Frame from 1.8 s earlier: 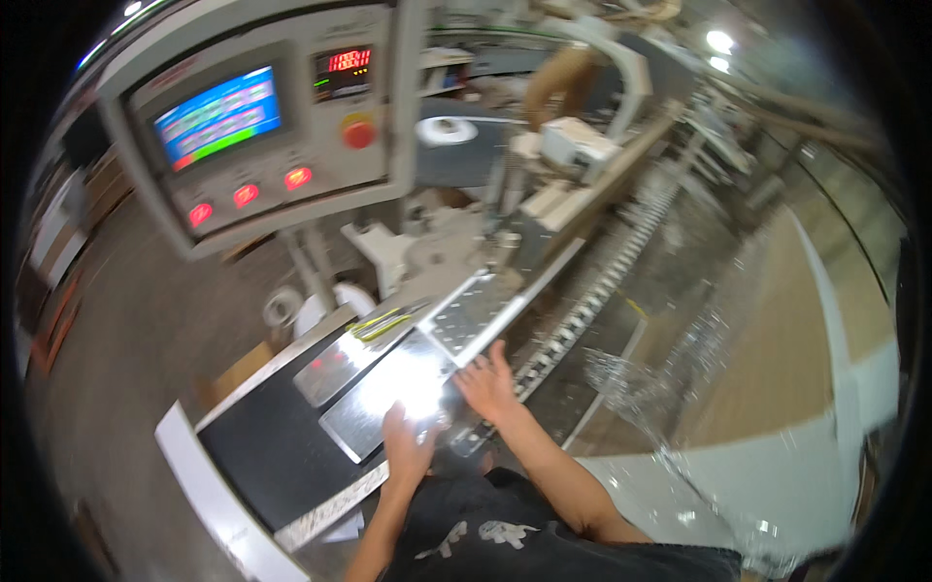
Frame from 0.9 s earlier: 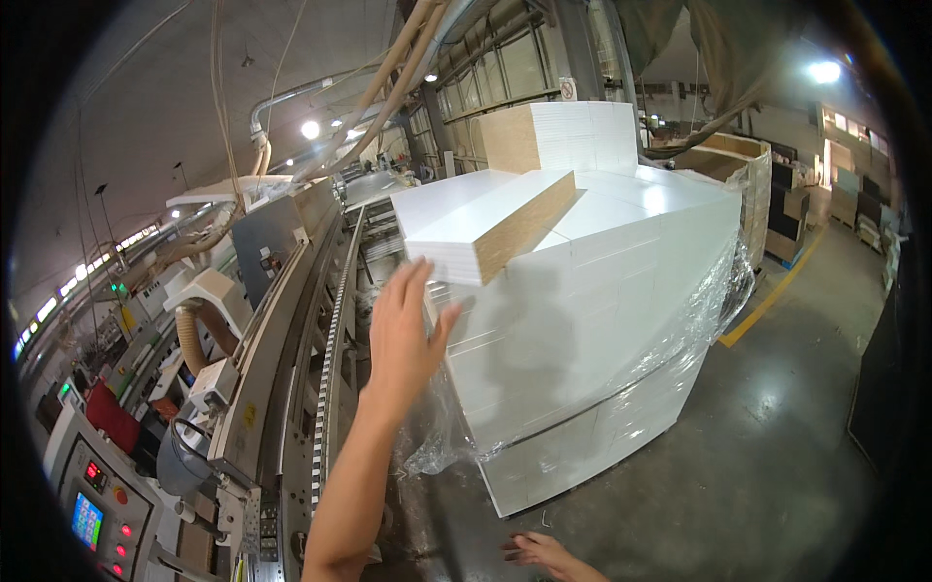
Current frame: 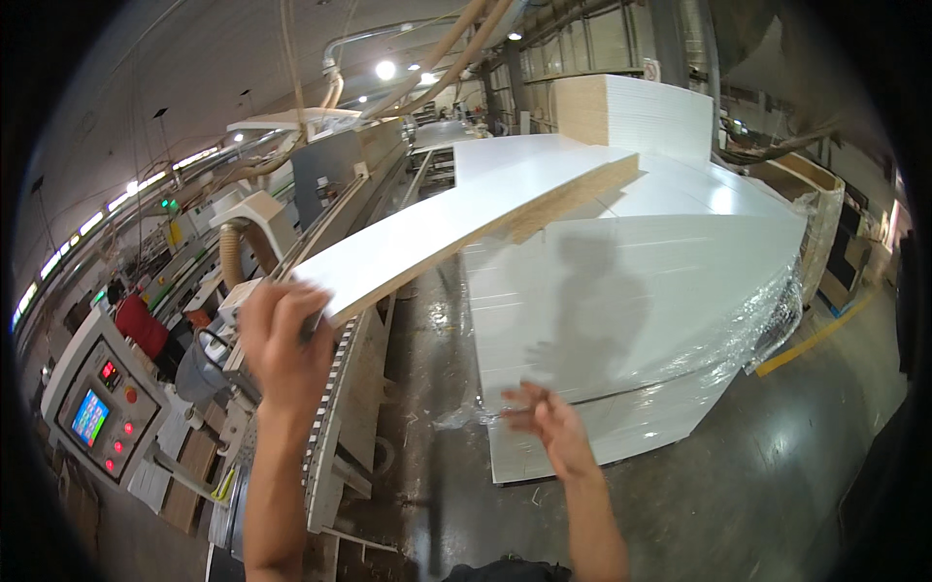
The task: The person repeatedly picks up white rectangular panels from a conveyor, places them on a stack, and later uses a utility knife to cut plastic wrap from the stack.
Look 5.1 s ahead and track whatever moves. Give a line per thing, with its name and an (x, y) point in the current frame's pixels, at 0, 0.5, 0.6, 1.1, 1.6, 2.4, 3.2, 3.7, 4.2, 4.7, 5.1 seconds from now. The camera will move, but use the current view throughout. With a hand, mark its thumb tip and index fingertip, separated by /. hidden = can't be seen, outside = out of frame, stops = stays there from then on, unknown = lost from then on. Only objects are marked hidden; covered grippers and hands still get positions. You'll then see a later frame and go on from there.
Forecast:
white rectangular panel: (466, 221) (297, 478) (290, 510) (266, 558) (260, 543) (263, 486) (292, 422) hidden hidden hidden hidden
white rectangular panel: (561, 201) (561, 201) (561, 201) (561, 201) (561, 201) (561, 201) (561, 201) (561, 201) (544, 178) (540, 179) (526, 177)
left hand: (318, 314)/(313, 299) outside outside outside outside (275, 560)/(259, 563) (280, 559)/(267, 551) (311, 422)/(302, 403) (505, 223)/(480, 197) (505, 211)/(480, 205) (466, 220)/(451, 209)
right hand: (533, 407)/(518, 385) (333, 481)/(330, 445) (321, 514)/(316, 489) (284, 544)/(288, 530) (281, 537)/(287, 495) (284, 467)/(289, 428) (282, 432)/(296, 451) (393, 473)/(381, 478) (539, 513)/(521, 513) (516, 480)/(505, 480) (510, 507)/(501, 503)

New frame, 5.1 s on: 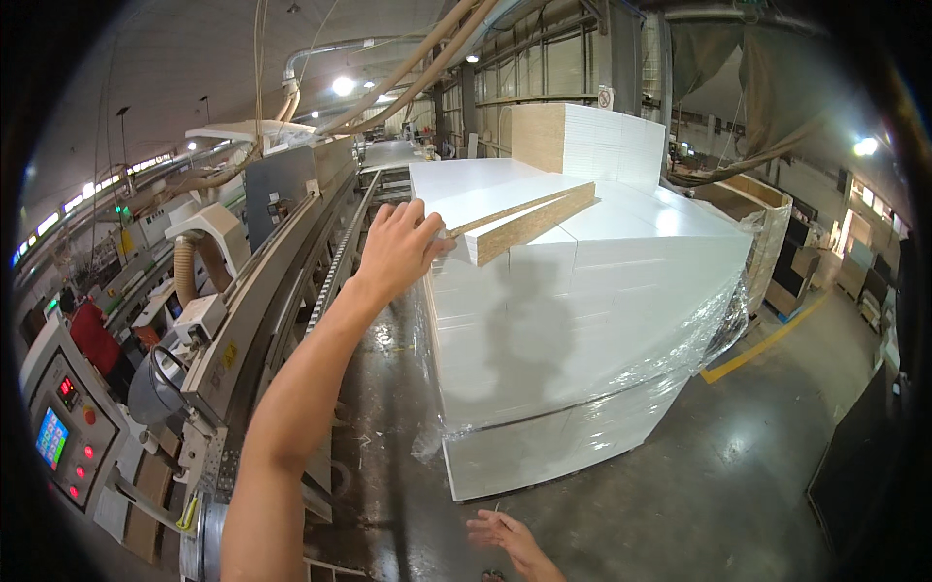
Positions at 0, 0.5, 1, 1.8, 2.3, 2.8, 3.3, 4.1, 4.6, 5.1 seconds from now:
white rectangular panel: (498, 201) (318, 303) (262, 559) (224, 555) (229, 518) (232, 490) (228, 440) hidden hidden hidden
white rectangular panel: (517, 217) (517, 217) (517, 217) (517, 217) (517, 217) (517, 217) (517, 217) (517, 217) (546, 209) (467, 269)
left hand: (448, 241)/(433, 230) (204, 406)/(195, 385) outside outside outside (256, 552)/(236, 557) (246, 539)/(234, 531) (458, 347)/(440, 289) (483, 252)/(479, 230) (363, 352)/(356, 346)
right hand: (489, 516)/(478, 514) (465, 351)/(433, 331) (295, 527)/(290, 515) (252, 549)/(257, 509) (253, 517)/(260, 478) (255, 471)/(266, 457) (242, 451)/(246, 474) (518, 507)/(511, 505) (566, 523)/(556, 525) (545, 347)/(509, 335)

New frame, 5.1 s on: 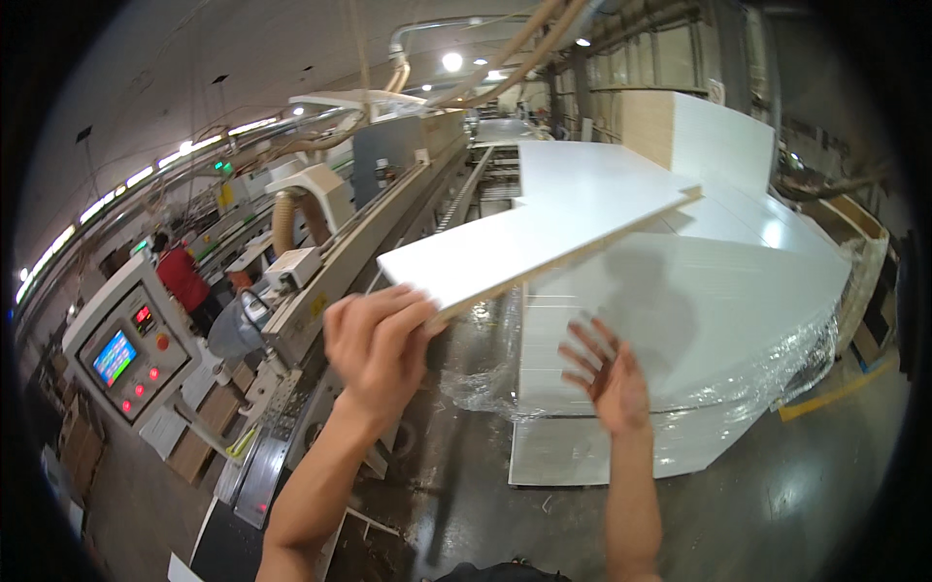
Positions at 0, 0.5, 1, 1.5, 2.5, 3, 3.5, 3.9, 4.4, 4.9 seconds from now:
white rectangular panel: (542, 240) (314, 474) (266, 530) (257, 494) (278, 443) (294, 440) (332, 342) hidden hidden hidden
white rectangular panel: hidden (554, 194) (554, 194) (554, 194) (554, 194) (554, 194) (554, 194) (554, 194) (619, 193) (583, 215)
left hand: (429, 316)/(421, 308) (271, 573)/(270, 559) outside (262, 576)/(245, 573) (284, 519)/(254, 507) (281, 499)/(275, 497) (274, 490)/(287, 499) (415, 377)/(420, 355) (567, 240)/(555, 222) (483, 279)/(489, 266)
right hand: (625, 342)/(591, 323) (377, 463)/(383, 424) (297, 510)/(300, 503) (290, 498)/(310, 460) (309, 432)/(323, 397) (300, 425)/(312, 444) (328, 414)/(322, 430) (513, 495)/(513, 495) (574, 553)/(576, 556) (562, 435)/(556, 426)

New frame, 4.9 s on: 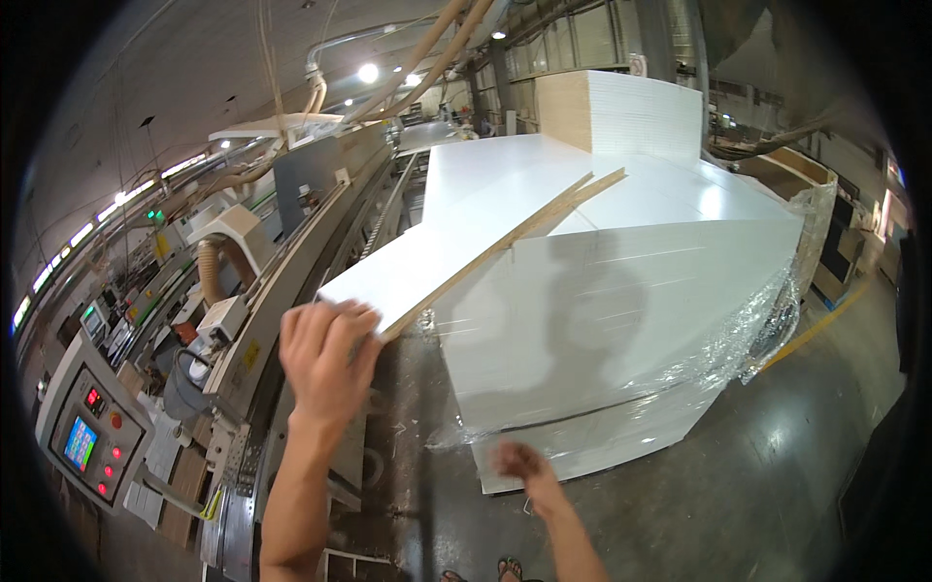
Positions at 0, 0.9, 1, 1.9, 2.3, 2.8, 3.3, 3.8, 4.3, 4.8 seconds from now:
white rectangular panel: (459, 244) (253, 572) (253, 581) (243, 556) (245, 532) (247, 493) (246, 450) hidden hidden hidden
white rectangular panel: (575, 192) (575, 192) (575, 192) (575, 192) (575, 192) (575, 192) (575, 192) (575, 192) (512, 202) (493, 214)
left hand: (367, 331)/(366, 320) outside outside outside outside (265, 557)/(252, 562) (266, 537)/(256, 532) (271, 479)/(268, 464) (470, 269)/(441, 238) (473, 275)/(447, 266)
right hand: (507, 457)/(501, 447) (294, 558)/(291, 551) (287, 565)/(288, 561) (273, 553)/(271, 513) (269, 523)/(270, 484) (271, 470)/(282, 447) (253, 472)/(258, 485) (366, 526)/(381, 509) (534, 551)/(552, 538) (526, 520)/(541, 499)

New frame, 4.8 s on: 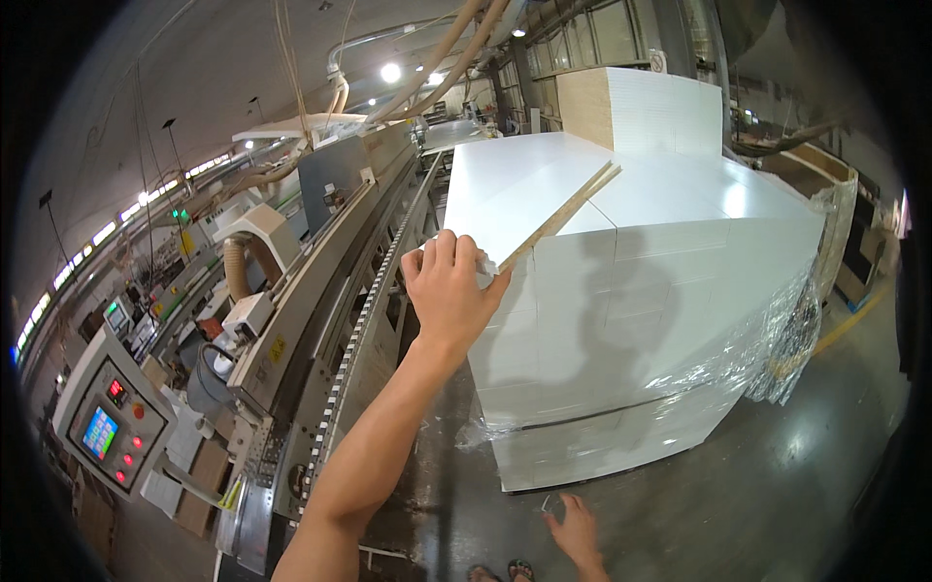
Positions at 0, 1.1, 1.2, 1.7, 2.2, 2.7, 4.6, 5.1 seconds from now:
white rectangular panel: (524, 211) (265, 509) (271, 536) (271, 572) (259, 539) (264, 506) hidden hidden
white rectangular panel: hidden hidden hidden hidden hidden hidden (473, 238) (406, 303)
left hand: (501, 270)/(476, 261) outside outside outside outside outside/(255, 579) (455, 331)/(451, 298) (289, 394)/(290, 396)
right hand: (545, 516)/(562, 496) (316, 519)/(311, 483) (309, 538)/(301, 517) (299, 558)/(304, 556) (289, 547)/(295, 505) (291, 516)/(298, 476) (532, 516)/(523, 513) (528, 416)/(502, 400)

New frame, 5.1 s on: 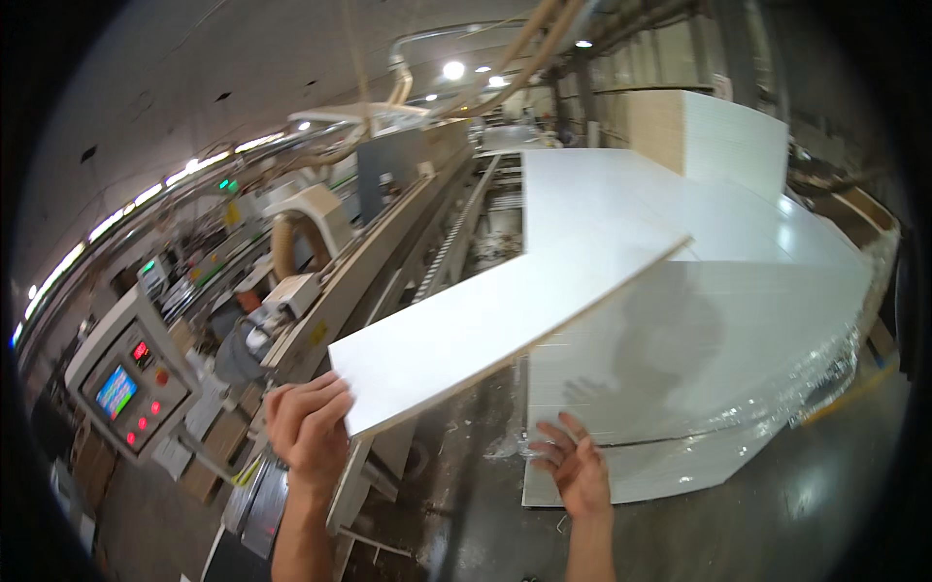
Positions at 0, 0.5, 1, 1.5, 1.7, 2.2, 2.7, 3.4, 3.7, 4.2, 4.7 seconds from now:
white rectangular panel: (502, 317) (308, 493) (261, 550) (249, 523) (251, 519) (273, 486) (289, 434) (314, 405) hidden hidden hidden
left hand: (343, 397)/(346, 400) outside outside outside outside outside/(258, 578) (291, 533)/(271, 531) (336, 477)/(329, 468) (467, 478)/(465, 463) (592, 335)/(593, 307) (746, 372)/(754, 356)
right hand: (586, 442)/(557, 421) (376, 521)/(371, 488) (302, 549)/(304, 541) (296, 533)/(310, 497) (291, 534)/(306, 494) (302, 497)/(313, 459) (326, 438)/(331, 416) (452, 547)/(470, 532) (543, 560)/(557, 543) (694, 493)/(699, 478) (828, 380)/(831, 370)

